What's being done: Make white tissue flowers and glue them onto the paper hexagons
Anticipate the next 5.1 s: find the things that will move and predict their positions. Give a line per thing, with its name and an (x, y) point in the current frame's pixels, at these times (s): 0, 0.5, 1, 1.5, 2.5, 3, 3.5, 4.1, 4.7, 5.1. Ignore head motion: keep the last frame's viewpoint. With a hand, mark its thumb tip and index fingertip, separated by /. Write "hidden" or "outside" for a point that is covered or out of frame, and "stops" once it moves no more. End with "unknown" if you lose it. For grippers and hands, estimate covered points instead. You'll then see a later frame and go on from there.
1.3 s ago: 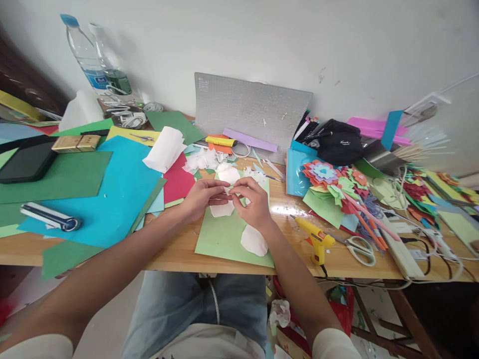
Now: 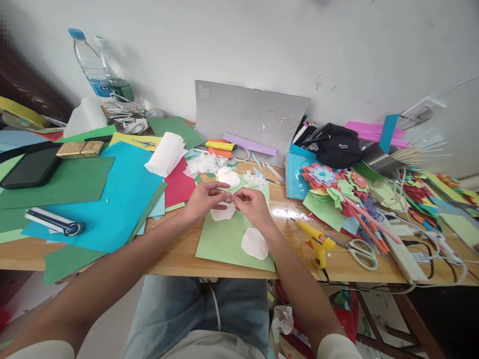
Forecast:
thin wooden stick: (228, 193) (228, 194) (230, 195) (227, 190) (235, 189) (264, 177) (267, 176) (269, 178) stops
small white tissue petal: (230, 197) (230, 199) (229, 196) (229, 195) (232, 192) (255, 179) hidden hidden hidden hidden
left hand: (233, 193)/(231, 189) (233, 196)/(231, 192) (231, 190)/(233, 190) (230, 190)/(229, 188) (233, 191)/(233, 193) (198, 168)/(203, 167) unknown
right hand: (231, 198)/(234, 203) (234, 196)/(232, 202) (229, 198)/(232, 201) (233, 195)/(233, 195) (234, 192)/(233, 195) (262, 178)/(259, 181) (267, 176)/(262, 179) stops

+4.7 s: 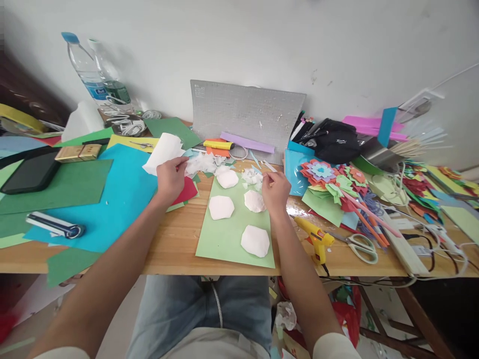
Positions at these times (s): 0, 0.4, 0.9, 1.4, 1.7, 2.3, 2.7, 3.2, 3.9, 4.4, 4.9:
thin wooden stick: (269, 176) (267, 177) (266, 178) (265, 179) (264, 181) (236, 187) (238, 189) (236, 190) (235, 192) (232, 194) (235, 191)
small white tissue petal: (189, 157) (190, 159) (188, 158) (188, 158) (188, 161) (226, 188) (229, 190) stops
left hand: (185, 163)/(189, 160) (190, 164)/(189, 167) (188, 163)/(188, 164) (186, 160)/(188, 171) (188, 164)/(189, 168) (228, 186)/(225, 189) (228, 185)/(229, 192) (229, 189)/(225, 189) (229, 191)/(224, 187) (227, 189)/(226, 186) (226, 188)/(225, 187)
right hand: (266, 176)/(261, 176) (265, 176)/(260, 176) (264, 177)/(258, 179) (263, 177)/(257, 179) (261, 178)/(256, 179) (235, 187)/(232, 185) (232, 189)/(231, 194) (230, 191)/(231, 194) (231, 192)/(231, 196) (229, 195)/(225, 197) (234, 191)/(231, 190)

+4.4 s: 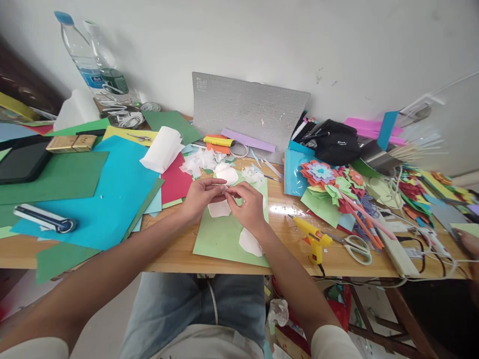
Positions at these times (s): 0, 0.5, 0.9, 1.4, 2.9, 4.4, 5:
thin wooden stick: (232, 191) (235, 189) (235, 190) (231, 190) (223, 189) (225, 186) (269, 172)
small white tissue petal: (226, 188) (227, 190) (227, 189) (226, 187) (229, 192) (229, 190) (257, 176)
left hand: (227, 187)/(226, 183) (227, 186)/(225, 185) (226, 185)/(225, 182) (225, 184)/(225, 182) (234, 193)/(229, 190) (230, 190)/(227, 186) (185, 160)/(187, 155)
right hand: (229, 193)/(225, 195) (235, 189)/(232, 188) (231, 190)/(230, 188) (232, 193)/(224, 190) (230, 190)/(230, 192) (233, 189)/(231, 191) (265, 170)/(262, 171)

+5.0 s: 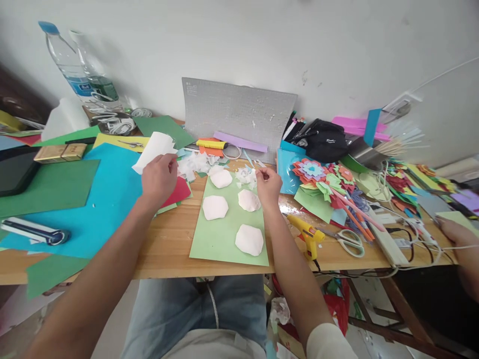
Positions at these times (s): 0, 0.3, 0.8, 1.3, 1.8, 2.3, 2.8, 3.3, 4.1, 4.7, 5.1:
thin wooden stick: (261, 173) (258, 171) (262, 172) (255, 174) (229, 188) (224, 189) (227, 189) (227, 191) (224, 191) (223, 187) (219, 189)
small white tissue petal: hidden hidden (189, 173) (188, 171) (220, 187) (218, 189) (220, 190) (220, 192) (218, 193) (218, 191) (220, 194)
left hand: (177, 164)/(180, 160) (186, 173)/(186, 173) (185, 172)/(187, 175) (195, 169)/(193, 172) (220, 186)/(215, 187) (219, 185)/(216, 187) (219, 186)/(216, 189) (220, 188)/(218, 189) (219, 188)/(218, 188) (219, 187)/(218, 186) (222, 192)/(220, 187)
right hand: (257, 170)/(254, 172) (255, 170)/(252, 171) (258, 170)/(254, 171) (250, 172)/(246, 173) (221, 189)/(221, 189) (223, 189)/(220, 186) (221, 190)/(221, 188) (221, 190)/(221, 187) (225, 193)/(218, 192) (227, 189)/(223, 187) (222, 193)/(223, 194)

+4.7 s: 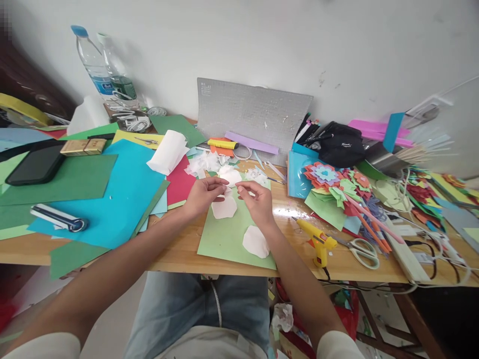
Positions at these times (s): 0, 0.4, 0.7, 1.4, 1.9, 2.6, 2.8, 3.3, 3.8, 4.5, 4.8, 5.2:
left hand: (230, 186)/(228, 185) (233, 191)/(230, 186) (231, 191)/(228, 186) (233, 191)/(230, 189) (233, 188)/(229, 188) (237, 192)/(233, 192) (239, 196)/(233, 196) (236, 191)/(231, 194) (234, 189)/(229, 194) (235, 191)/(230, 194) (234, 188)/(232, 193) (237, 194)/(232, 197)
right hand: (238, 189)/(234, 187) (232, 193)/(233, 193) (233, 190)/(233, 195) (234, 192)/(232, 195) (237, 189)/(233, 189) (234, 190)/(234, 194) (236, 189)/(236, 193) (234, 191)/(234, 195) (231, 192)/(231, 196) (233, 192)/(232, 195) stops

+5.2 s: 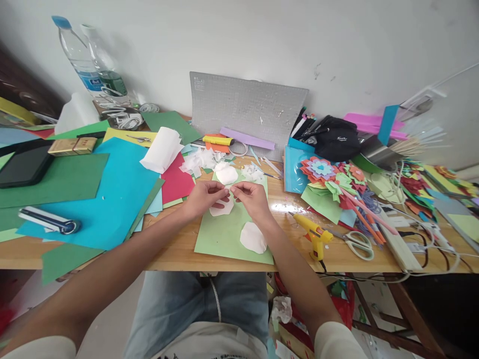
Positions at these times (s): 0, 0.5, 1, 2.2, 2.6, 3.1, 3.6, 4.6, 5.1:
thin wooden stick: (231, 186) (265, 172) (263, 175) (234, 187) (233, 187) (232, 185) (232, 186) (233, 185) (229, 188)
small white tissue petal: (230, 190) (255, 173) hidden hidden hidden hidden hidden hidden hidden
small white tissue petal: hidden hidden (189, 170) (229, 188) (224, 185) (224, 184) (225, 186) (225, 185) (230, 190)
left hand: (233, 191)/(228, 194) (194, 168)/(194, 166) (190, 170)/(189, 169) (229, 183)/(227, 185) (225, 182)/(226, 186) (225, 182)/(227, 185) (223, 181)/(224, 184) (227, 185)/(228, 183) (233, 191)/(231, 181)
right hand: (231, 188)/(230, 191) (260, 169)/(259, 173) (259, 169)/(255, 173) (231, 186)/(231, 190) (232, 188)/(227, 188) (227, 189)/(222, 188) (233, 187)/(228, 186) stops

